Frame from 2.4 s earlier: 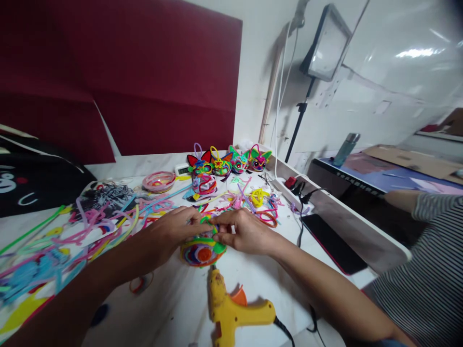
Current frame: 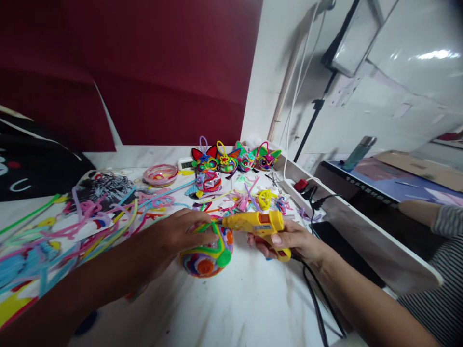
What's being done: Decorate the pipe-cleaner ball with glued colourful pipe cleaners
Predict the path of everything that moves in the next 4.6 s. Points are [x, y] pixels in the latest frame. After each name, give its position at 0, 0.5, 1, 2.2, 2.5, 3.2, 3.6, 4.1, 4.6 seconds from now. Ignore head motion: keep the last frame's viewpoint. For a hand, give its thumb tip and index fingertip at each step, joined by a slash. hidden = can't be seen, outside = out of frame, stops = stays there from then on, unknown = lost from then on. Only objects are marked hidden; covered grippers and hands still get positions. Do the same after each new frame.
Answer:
yellow hot glue gun: [260, 225] [257, 220] [256, 216] [258, 216] [259, 217] [261, 217] [263, 214] [265, 211] [283, 220]
right hand: [271, 242]/[252, 244] [269, 232]/[253, 242] [265, 222]/[253, 237] [267, 226]/[253, 238] [268, 228]/[255, 240] [272, 229]/[254, 239] [272, 227]/[255, 238] [275, 223]/[261, 241] [305, 231]/[268, 240]

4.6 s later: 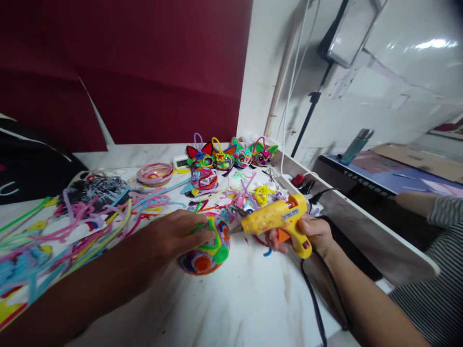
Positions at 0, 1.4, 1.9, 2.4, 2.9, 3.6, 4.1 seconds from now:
yellow hot glue gun: [279, 216] [265, 228] [265, 232] [264, 237] [264, 238] [264, 231] [266, 233]
left hand: [192, 251]/[214, 240] [179, 239]/[214, 236] [182, 239]/[214, 237] [186, 241]/[213, 237] stops
right hand: [301, 227]/[264, 237] [282, 245]/[261, 252] [281, 249]/[257, 252] [281, 253]/[258, 256] [281, 257]/[257, 255] [280, 248]/[259, 252] [281, 252]/[260, 254]

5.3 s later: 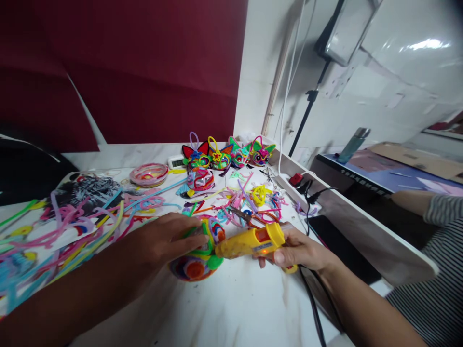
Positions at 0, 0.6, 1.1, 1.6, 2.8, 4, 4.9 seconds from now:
yellow hot glue gun: [259, 242] [261, 237] [261, 234] [263, 238] [264, 242] [231, 281] [231, 281]
right hand: [276, 263]/[252, 261] [277, 257]/[257, 256] [275, 253]/[254, 253] [277, 259]/[260, 259] [279, 266]/[262, 263] [238, 270]/[219, 257] [224, 291]/[211, 260]

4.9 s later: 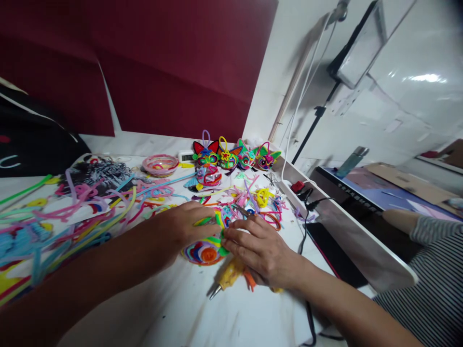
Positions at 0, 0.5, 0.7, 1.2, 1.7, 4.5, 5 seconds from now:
left hand: [193, 235]/[218, 236] [195, 233]/[220, 232] [196, 226]/[222, 231] [192, 220]/[218, 219] [196, 218]/[220, 220] unknown
right hand: [236, 271]/[221, 246] [237, 260]/[223, 244] [236, 260]/[222, 244] [238, 255]/[224, 243] [237, 256]/[223, 243] [234, 263]/[219, 249] [235, 262]/[220, 250]

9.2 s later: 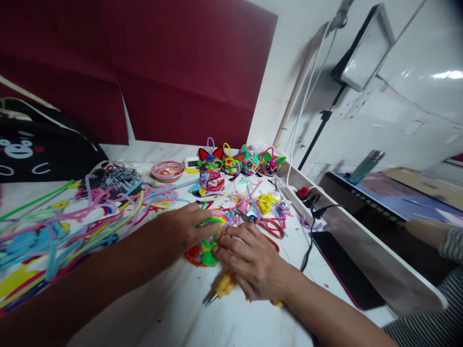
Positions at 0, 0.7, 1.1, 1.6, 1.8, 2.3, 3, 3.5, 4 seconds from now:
left hand: [202, 229]/[217, 231] [201, 229]/[216, 231] [201, 228]/[217, 230] [201, 230]/[217, 230] [198, 232]/[219, 230] [196, 231]/[221, 228] [199, 220]/[226, 205] [195, 213]/[221, 202] [200, 212]/[218, 200]
right hand: [228, 270]/[214, 255] [228, 271]/[213, 255] [227, 271]/[214, 255] [228, 272]/[214, 257] [230, 271]/[215, 255] [231, 268]/[218, 247] [240, 259]/[223, 241] [242, 257]/[224, 239] [243, 255]/[225, 238]

